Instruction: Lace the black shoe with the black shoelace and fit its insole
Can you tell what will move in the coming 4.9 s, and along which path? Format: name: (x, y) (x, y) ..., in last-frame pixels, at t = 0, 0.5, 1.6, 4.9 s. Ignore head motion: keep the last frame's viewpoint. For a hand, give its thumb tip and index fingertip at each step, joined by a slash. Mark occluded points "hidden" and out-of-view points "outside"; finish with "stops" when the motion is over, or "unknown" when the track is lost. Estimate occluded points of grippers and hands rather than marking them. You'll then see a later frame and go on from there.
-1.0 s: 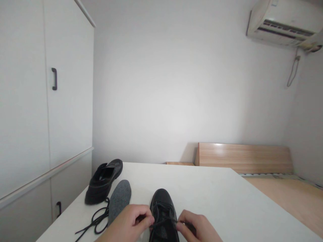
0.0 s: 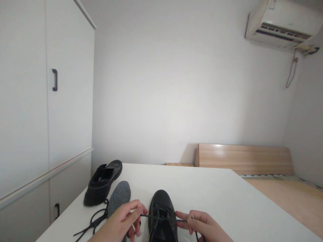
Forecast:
black shoelace: (163, 218) (162, 213) (165, 209) (177, 175)
left hand: (145, 205)/(145, 218) (147, 187)/(149, 196) (146, 197)/(144, 204) (172, 173)/(175, 174)
right hand: (186, 218)/(192, 234) (186, 180)/(176, 183) (178, 196)/(177, 201) (174, 173)/(170, 180)

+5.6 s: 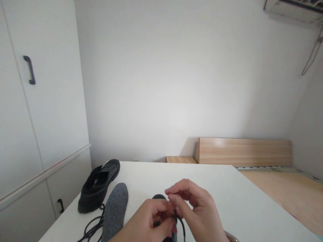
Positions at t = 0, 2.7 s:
black shoelace: (177, 218) (166, 223)
left hand: (181, 217)/(180, 226) (159, 213)/(160, 217)
right hand: (169, 194)/(168, 197) (174, 222)/(170, 230)

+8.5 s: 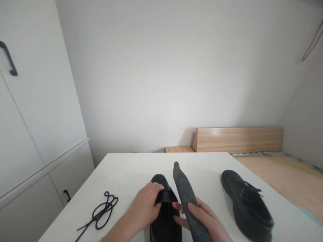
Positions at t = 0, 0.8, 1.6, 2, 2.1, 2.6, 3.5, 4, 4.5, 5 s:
black leather shoe: (165, 212) (166, 207) (167, 227) (169, 226) (169, 227) (170, 238) (173, 241) stops
gray felt insole: (189, 204) hidden hidden hidden hidden hidden hidden outside stops
black shoelace: (103, 210) (103, 210) (103, 210) (103, 210) (103, 210) (103, 210) (132, 240) (153, 207) (166, 187) (152, 202)
left hand: (158, 203)/(166, 190) (154, 190)/(161, 187) (154, 191)/(162, 187) (154, 191)/(162, 188) (154, 191)/(162, 188) (154, 192)/(158, 180) (140, 232)/(140, 232) unknown

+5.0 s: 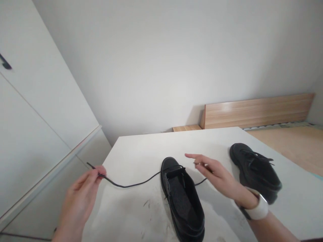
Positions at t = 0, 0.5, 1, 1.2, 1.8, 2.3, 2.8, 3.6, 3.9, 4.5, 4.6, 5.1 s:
black shoelace: (160, 173) (165, 169) (172, 168) (172, 167) (173, 167) (173, 167) (173, 167) (176, 171) (179, 172) (178, 173) (179, 173) (189, 155)
left hand: (97, 171)/(100, 172) (153, 178)/(157, 174) (160, 178)/(163, 180) (161, 178)/(165, 180) (160, 179)/(165, 182) (160, 179)/(164, 184) (163, 177)/(168, 176) (166, 180)/(171, 181) (176, 170)/(179, 174) (166, 166)/(167, 164) (166, 169)/(167, 168) (177, 165)/(177, 168)
right hand: (198, 165)/(193, 165) (187, 196)/(185, 204) (189, 172)/(187, 175) (188, 170)/(185, 174) (189, 171)/(185, 176) (189, 170)/(183, 175) (187, 171)/(179, 170) (189, 177)/(182, 178) (179, 170)/(176, 170) (181, 170)/(181, 170) (181, 168)/(182, 168) (210, 127)/(214, 124)

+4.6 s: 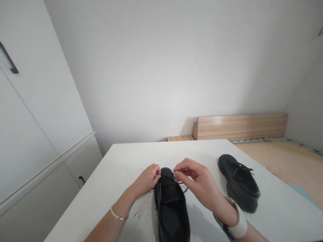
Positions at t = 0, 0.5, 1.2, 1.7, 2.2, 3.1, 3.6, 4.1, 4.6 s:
black shoelace: (172, 177) (179, 158) (164, 147) (167, 147) (182, 139) (168, 180) stops
left hand: (159, 177)/(161, 175) (170, 171)/(169, 174) (183, 190)/(180, 185) (183, 191)/(177, 177) (190, 153)/(191, 153) (101, 165)/(105, 164) (148, 180)/(153, 180) (159, 186)/(161, 189) (163, 190)/(165, 184)
right hand: (174, 172)/(174, 173) (194, 136)/(195, 134) (168, 120)/(171, 117) (176, 116)/(179, 104) (194, 121)/(197, 123) (243, 165)/(242, 164) (189, 181)/(186, 183) (181, 183)/(178, 187) (179, 186)/(175, 184)

